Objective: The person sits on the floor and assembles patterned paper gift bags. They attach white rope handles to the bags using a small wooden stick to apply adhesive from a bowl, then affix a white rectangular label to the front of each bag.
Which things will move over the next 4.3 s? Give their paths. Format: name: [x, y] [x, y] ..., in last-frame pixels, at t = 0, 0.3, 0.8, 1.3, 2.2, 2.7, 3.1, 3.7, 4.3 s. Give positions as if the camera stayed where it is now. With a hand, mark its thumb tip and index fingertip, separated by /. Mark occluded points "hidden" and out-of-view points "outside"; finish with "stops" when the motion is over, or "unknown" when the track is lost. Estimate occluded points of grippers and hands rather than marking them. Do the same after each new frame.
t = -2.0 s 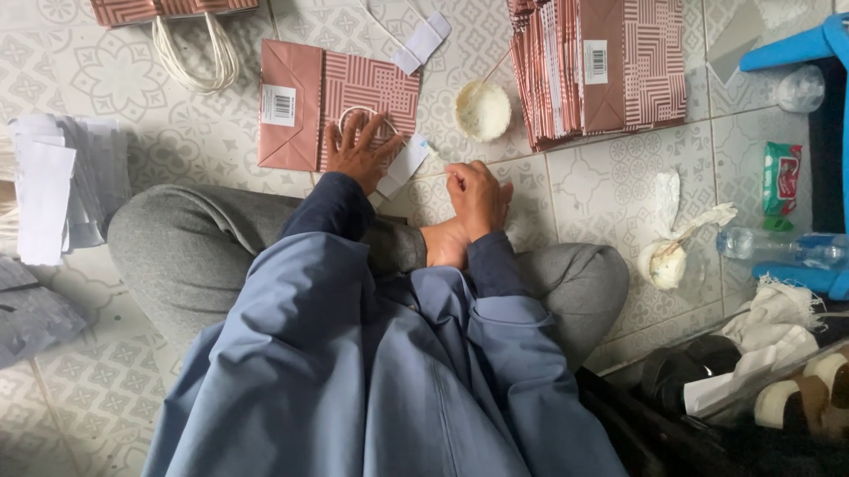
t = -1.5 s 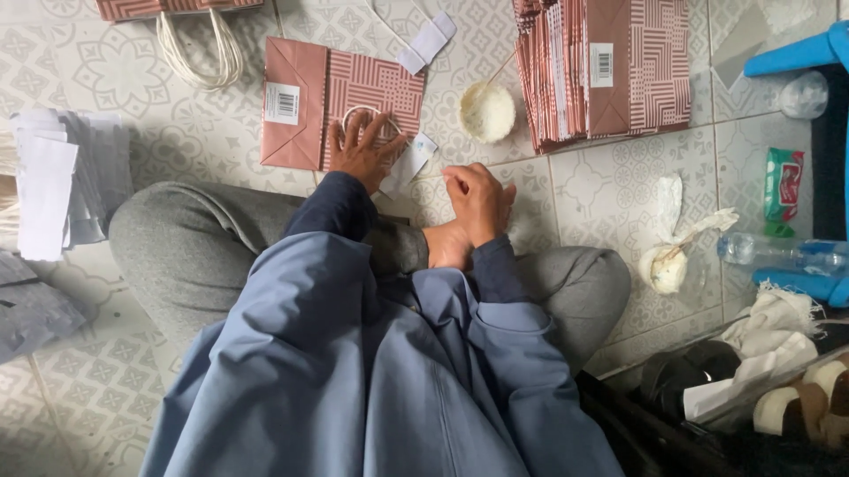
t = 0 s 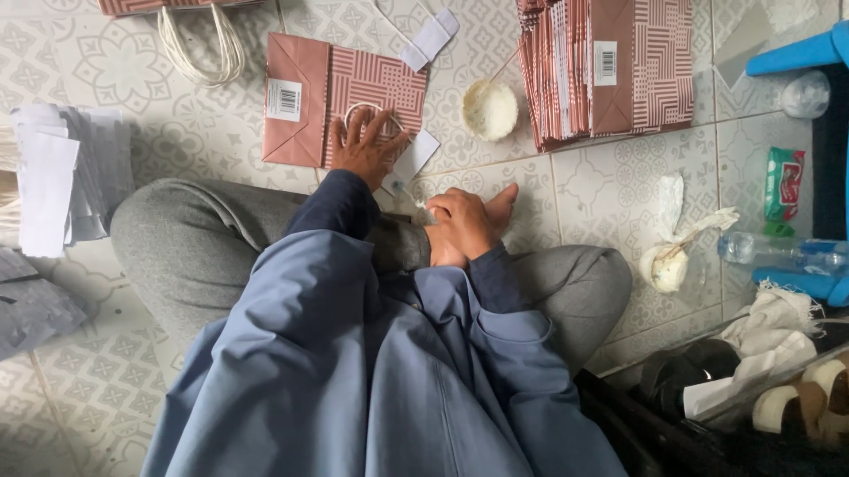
rose-gold patterned paper bag: [345, 102] [345, 102] [345, 103] [345, 104] [348, 107] [348, 107] [348, 107] [334, 110] [335, 119]
white rope handle with paper strip: [391, 140] [393, 140] [392, 139] [391, 140] [394, 139] [409, 144] [491, 131] [491, 165] [426, 177]
small glue stick with blue tip: [414, 197] [407, 194] [411, 188] [417, 183] [499, 115] stops
left hand: [389, 169]/[405, 136] [388, 168]/[405, 137] [385, 163]/[404, 137] [386, 166]/[405, 135] [371, 124]/[371, 132] [377, 124]/[372, 125] [394, 154]/[414, 161] [400, 141]/[376, 98] [377, 152]/[383, 108]
right hand: [438, 206]/[427, 207] [427, 204]/[417, 202] [435, 195]/[424, 195] [434, 194]/[428, 193] [530, 127]/[534, 112] [457, 166]/[439, 160] [501, 161]/[513, 148] [507, 161]/[510, 147] [447, 169]/[439, 162]

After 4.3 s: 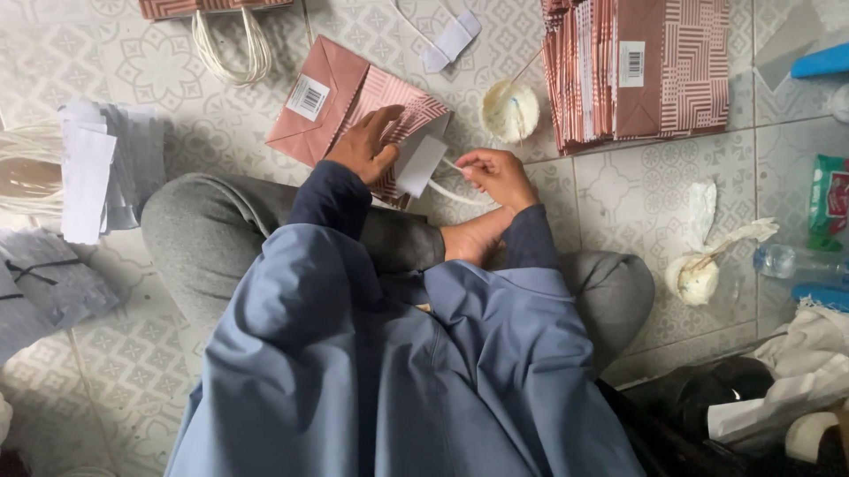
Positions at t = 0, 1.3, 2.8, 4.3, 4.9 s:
left hand: [396, 151]/[402, 109] [409, 161]/[414, 120] [419, 177]/[418, 145] [457, 144]/[457, 105] [427, 115]/[435, 105]
right hand: [466, 171]/[458, 163] [460, 158]/[450, 150] [458, 160]/[451, 156] [464, 141]/[454, 124] [461, 159]/[458, 147]

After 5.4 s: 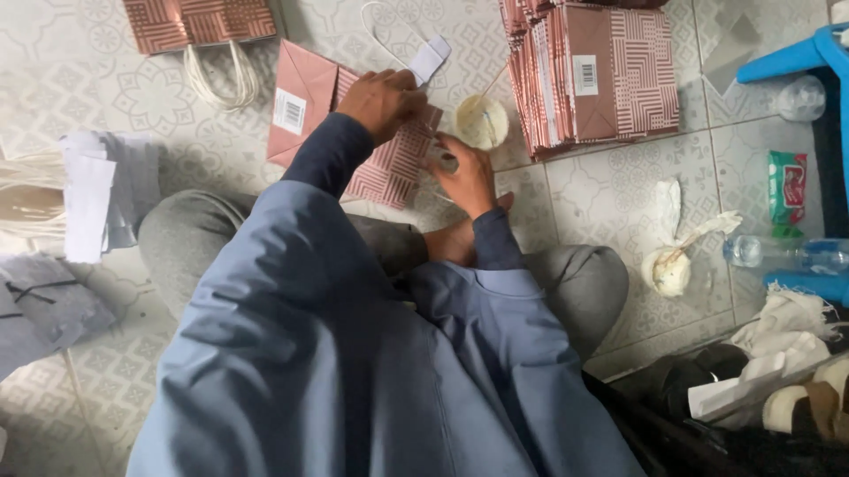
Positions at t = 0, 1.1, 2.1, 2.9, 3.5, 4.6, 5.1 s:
rose-gold patterned paper bag: [356, 129] [333, 121] [344, 119] stops
white rope handle with paper strip: [439, 179] [420, 177] stops
white rope handle with paper strip: [406, 42] [392, 35] [496, 161] [420, 172] stops
left hand: [418, 110]/[412, 108] [338, 142]/[323, 168] [394, 196]/[402, 149] [373, 168]/[382, 155] [379, 172]/[386, 158] stops
right hand: [421, 161]/[433, 137] [398, 50]/[409, 20] [517, 174]/[525, 165] [440, 171]/[437, 164] [429, 169]/[428, 168] stops

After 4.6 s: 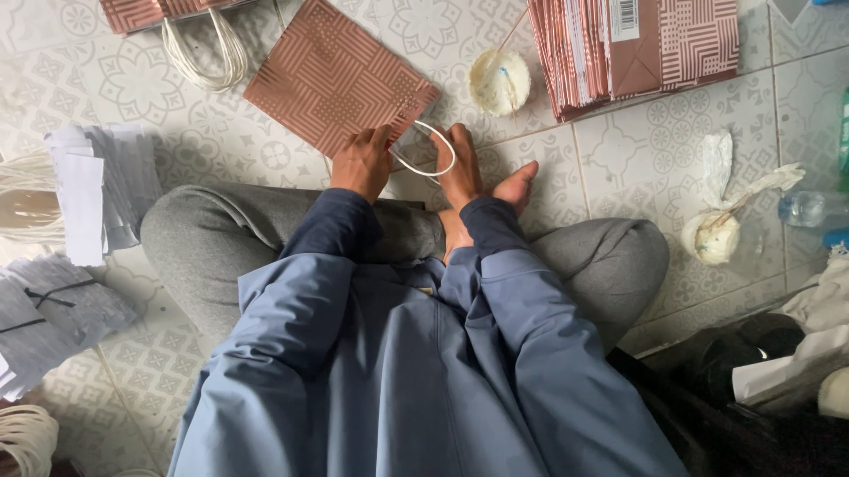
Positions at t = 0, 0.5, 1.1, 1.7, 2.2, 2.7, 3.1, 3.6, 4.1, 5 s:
left hand: [384, 153]/[388, 131] [384, 154]/[389, 132] [384, 105]/[386, 87] [415, 105]/[414, 69] [403, 139]/[412, 93] [399, 135]/[416, 98] [401, 134]/[416, 97] [416, 97]/[419, 69] [423, 94]/[424, 61] [417, 100]/[424, 59]
right hand: [438, 141]/[434, 144] [436, 143]/[433, 146] [436, 140]/[446, 152] [443, 149]/[430, 139] [441, 147]/[429, 137] [439, 150]/[431, 142] [441, 151]/[431, 145] [442, 148]/[431, 142] [443, 144]/[440, 145] [437, 139]/[432, 127]

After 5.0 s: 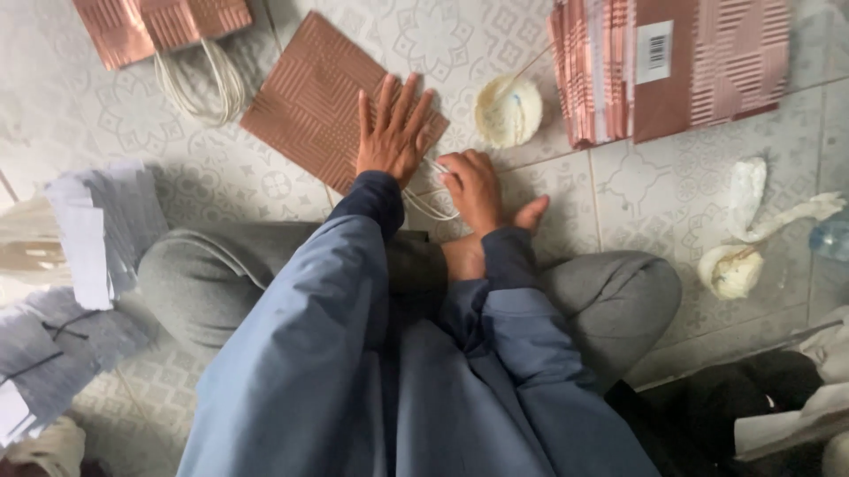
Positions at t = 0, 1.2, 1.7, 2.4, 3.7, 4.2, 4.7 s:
rose-gold patterned paper bag: [344, 106] [345, 115] [353, 112] [346, 123] [343, 44] outside outside
left hand: [424, 130]/[432, 89] [419, 122]/[421, 88] [421, 143]/[417, 103] [412, 144]/[413, 104] [336, 153]/[295, 112] [134, 43]/[77, 19] [165, 21]/[91, 5]
right hand: [443, 175]/[439, 163] [448, 175]/[448, 179] [433, 155]/[429, 131] [415, 132]/[435, 100] [450, 104]/[461, 89] outside [249, 9]/outside

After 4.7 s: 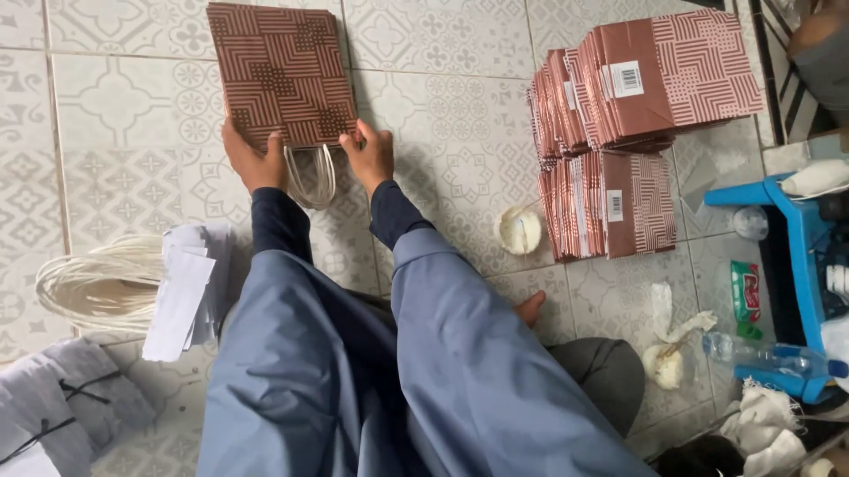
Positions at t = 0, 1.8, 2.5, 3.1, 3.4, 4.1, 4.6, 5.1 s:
rose-gold patterned paper bag: [283, 76] [303, 83] stops
rose-gold patterned paper bag with barcode: [637, 203] [637, 203] [637, 203] [618, 199] [636, 205] [655, 208] [671, 212] [659, 202]
left hand: [275, 131]/[226, 110] [348, 154]/[300, 120] [439, 236]/[438, 208] [610, 248]/[607, 219] [617, 249]/[617, 221] [616, 245]/[611, 220] [637, 246]/[644, 215] [602, 239]/[611, 196]
right hand: [341, 136]/[358, 120] [399, 405]/[387, 393] [628, 259]/[634, 247] [679, 248]/[691, 242] [679, 250]/[703, 245] [713, 263]/[731, 257] [729, 273]/[736, 250] [752, 287]/[727, 244]

